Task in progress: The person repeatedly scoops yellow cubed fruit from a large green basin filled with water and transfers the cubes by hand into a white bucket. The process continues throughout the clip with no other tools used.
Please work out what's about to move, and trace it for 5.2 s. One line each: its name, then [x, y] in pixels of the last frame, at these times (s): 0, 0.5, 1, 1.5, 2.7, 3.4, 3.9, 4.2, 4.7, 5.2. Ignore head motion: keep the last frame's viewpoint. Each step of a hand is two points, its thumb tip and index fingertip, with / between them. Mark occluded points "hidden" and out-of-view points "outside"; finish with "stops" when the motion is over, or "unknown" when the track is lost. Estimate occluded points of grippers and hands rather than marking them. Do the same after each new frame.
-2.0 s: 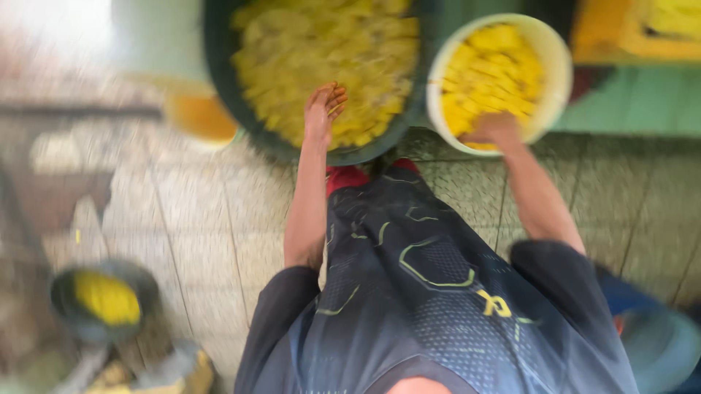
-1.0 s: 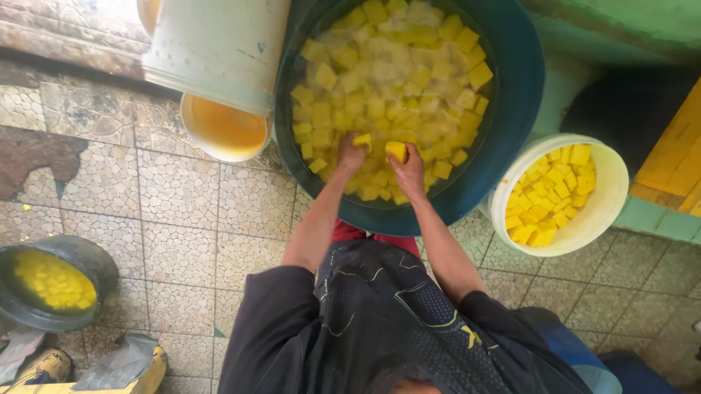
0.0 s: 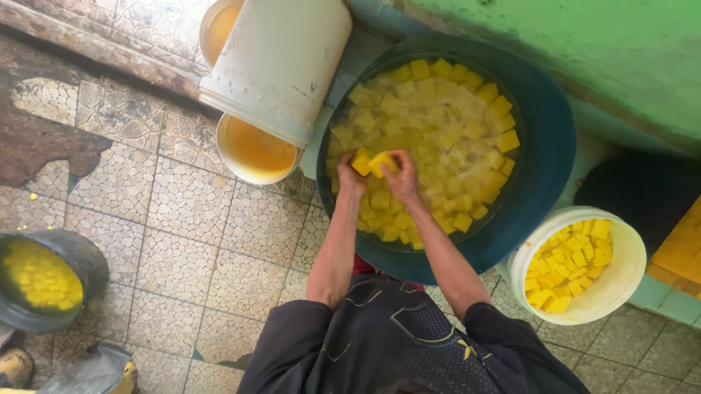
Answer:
handful of yellow cubes: [370, 163] [360, 157] [401, 174] [526, 238] hidden hidden hidden hidden hidden hidden
handful of yellow cubes: hidden hidden hidden hidden hidden hidden [412, 182] [408, 180] [407, 176] [409, 165]
left hand: [350, 149]/[358, 143] [335, 148]/[355, 138] [363, 158]/[393, 149] [479, 201]/[518, 203] [407, 199]/[410, 193] [393, 172]/[396, 161] [407, 162]/[408, 162] [405, 162]/[414, 162] [398, 154]/[408, 152] [397, 158]/[409, 150]
right hand: [384, 161]/[390, 153] [363, 134]/[363, 118] [397, 195]/[415, 171] [513, 272]/[537, 260] [540, 290]/[551, 273] [419, 178]/[435, 172] [422, 186]/[433, 172] [461, 156]/[479, 143] [439, 168]/[452, 161] [466, 139]/[475, 125]

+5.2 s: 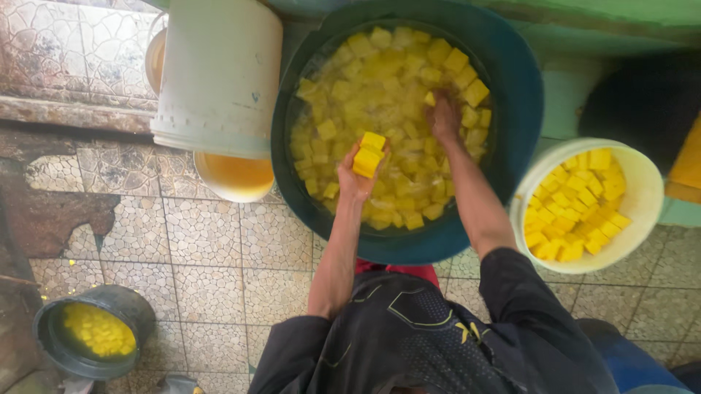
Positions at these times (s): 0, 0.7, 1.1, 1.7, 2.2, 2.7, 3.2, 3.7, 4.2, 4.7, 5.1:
handful of yellow cubes: [368, 154] [503, 189] [571, 182] hidden hidden hidden hidden hidden hidden hidden hidden
handful of yellow cubes: hidden hidden hidden hidden hidden [442, 180] [557, 196] [574, 194] hidden hidden hidden
left hand: [354, 151]/[364, 139] [503, 171]/[515, 157] [525, 215]/[525, 200] [380, 158]/[366, 140] [373, 142]/[361, 127] [429, 152]/[439, 150] [556, 202]/[558, 177] [571, 200]/[588, 175] [426, 197]/[423, 187] [345, 175]/[343, 162] [349, 153]/[354, 149]
right hand: [425, 108]/[432, 91] [507, 190]/[534, 173] [595, 187]/[583, 181] [440, 179]/[458, 161] [419, 151]/[425, 143] [457, 198]/[470, 176] [535, 199]/[549, 188] [545, 212]/[561, 196] [548, 197]/[556, 185] [384, 169]/[399, 156] [372, 172]/[378, 160]

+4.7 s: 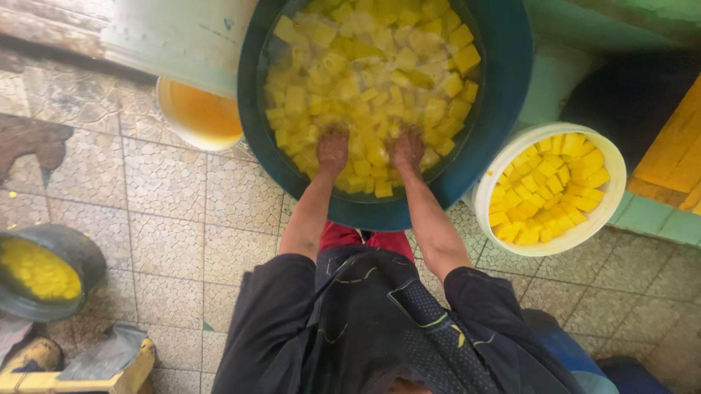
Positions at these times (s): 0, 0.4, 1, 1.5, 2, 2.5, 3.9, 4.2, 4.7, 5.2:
handful of yellow cubes: hidden [371, 126] [352, 109] [354, 109] [353, 99] [445, 137] hidden hidden hidden hidden
handful of yellow cubes: hidden hidden hidden hidden hidden hidden hidden hidden [358, 114] [375, 128]
left hand: [345, 135]/[345, 120] [354, 111]/[359, 108] [348, 98]/[353, 91] [339, 94]/[353, 93] [341, 95]/[347, 87] [411, 112]/[444, 111] [364, 123]/[367, 112] [371, 122]/[373, 108] [360, 112]/[357, 100] [361, 105]/[372, 104]
right hand: [387, 134]/[404, 123] [376, 132]/[383, 121] [401, 80]/[417, 65] [401, 13]/[425, 7] [399, 66]/[412, 51] [441, 162]/[482, 145] [395, 106]/[380, 87] [395, 102]/[388, 89] [394, 114]/[408, 85] [375, 141]/[372, 110]

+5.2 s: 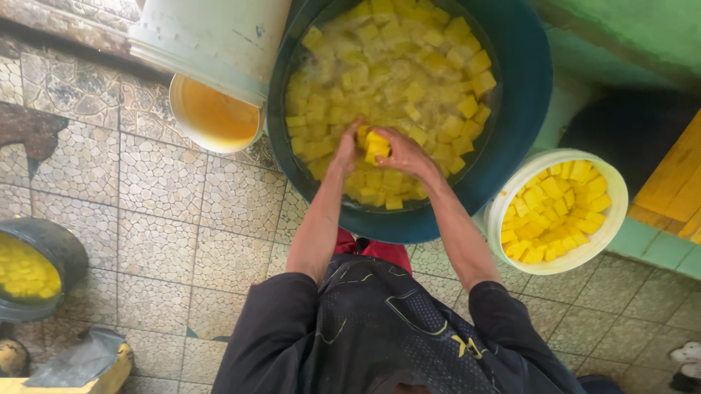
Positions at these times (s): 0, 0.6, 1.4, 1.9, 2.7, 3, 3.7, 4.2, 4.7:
handful of yellow cubes: [375, 144] [324, 138] [393, 129] [469, 176] [520, 190] hidden hidden hidden hidden
handful of yellow cubes: hidden hidden hidden hidden hidden hidden hidden [387, 108] [399, 148]
left hand: [360, 121]/[370, 121] [306, 126]/[323, 110] [379, 123]/[387, 109] [443, 147]/[479, 135] [461, 170]/[462, 158] [350, 137]/[348, 130] [381, 119]/[385, 98] [394, 113]/[391, 92] [391, 134]/[410, 132]
right hand: [376, 158]/[375, 128] [337, 91]/[346, 77] [417, 162]/[427, 137] [449, 205]/[489, 161] [516, 195]/[540, 180] [516, 212]/[536, 180] [423, 113]/[427, 98] [438, 134]/[445, 130] [436, 160]/[446, 150]

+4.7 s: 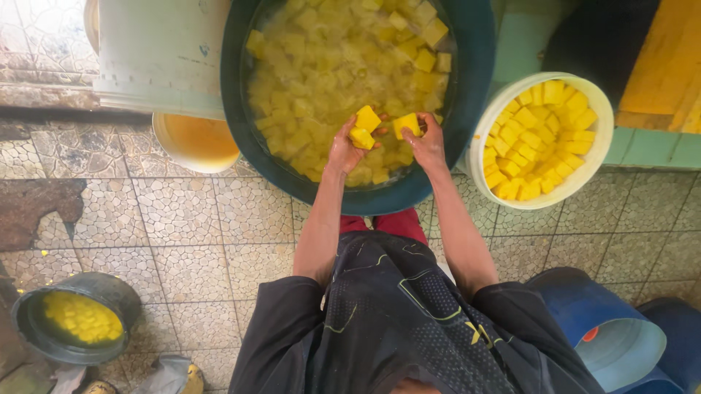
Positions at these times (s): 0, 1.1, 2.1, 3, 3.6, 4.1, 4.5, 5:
handful of yellow cubes: [365, 127] [451, 160] [508, 118] hidden hidden hidden hidden hidden
handful of yellow cubes: hidden hidden hidden hidden [308, 127] [281, 115] [271, 110] [278, 119]
left hand: [352, 116]/[372, 109] [423, 136]/[454, 139] [502, 160]/[501, 133] [330, 144]/[329, 131] [294, 111]/[307, 108] [269, 103]/[280, 99] [256, 99]/[265, 92] [267, 114]/[276, 105]
right hand: [404, 129]/[412, 116] [452, 183]/[482, 153] [508, 134]/[513, 103] [341, 131]/[339, 120] [310, 105]/[317, 91] [277, 63]/[280, 36] [272, 78]/[275, 68] [269, 60]/[273, 41]

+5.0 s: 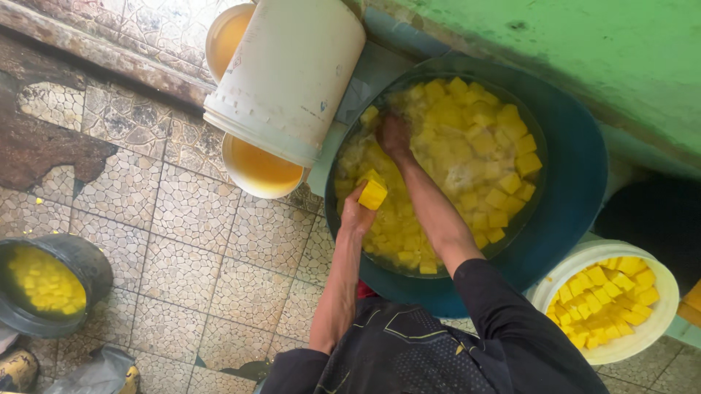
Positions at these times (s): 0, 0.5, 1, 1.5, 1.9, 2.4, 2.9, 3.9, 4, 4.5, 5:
handful of yellow cubes: [371, 190] [403, 195] [514, 271] [569, 283] hidden hidden hidden hidden hidden hidden hidden
yellow cube: hidden hidden hidden hidden hidden hidden hidden [491, 257] [554, 300] [610, 312] [616, 304]
left hand: [363, 183]/[374, 176] [374, 181]/[393, 175] [519, 250]/[528, 244] [493, 263]/[493, 255] [378, 205]/[369, 199] [401, 203]/[403, 183] [395, 196]/[397, 179] [492, 254]/[489, 242] [533, 285]/[527, 274] [570, 310]/[589, 301] [568, 321]/[577, 304]
right hand: [378, 130]/[388, 114] [422, 214]/[427, 193] [521, 274]/[539, 251] [579, 296]/[596, 280] [566, 268]/[566, 260] [444, 188]/[454, 171] [470, 209]/[461, 199] [596, 326]/[611, 310] [578, 337]/[596, 316] [617, 318]/[620, 313] [600, 309]/[619, 311]

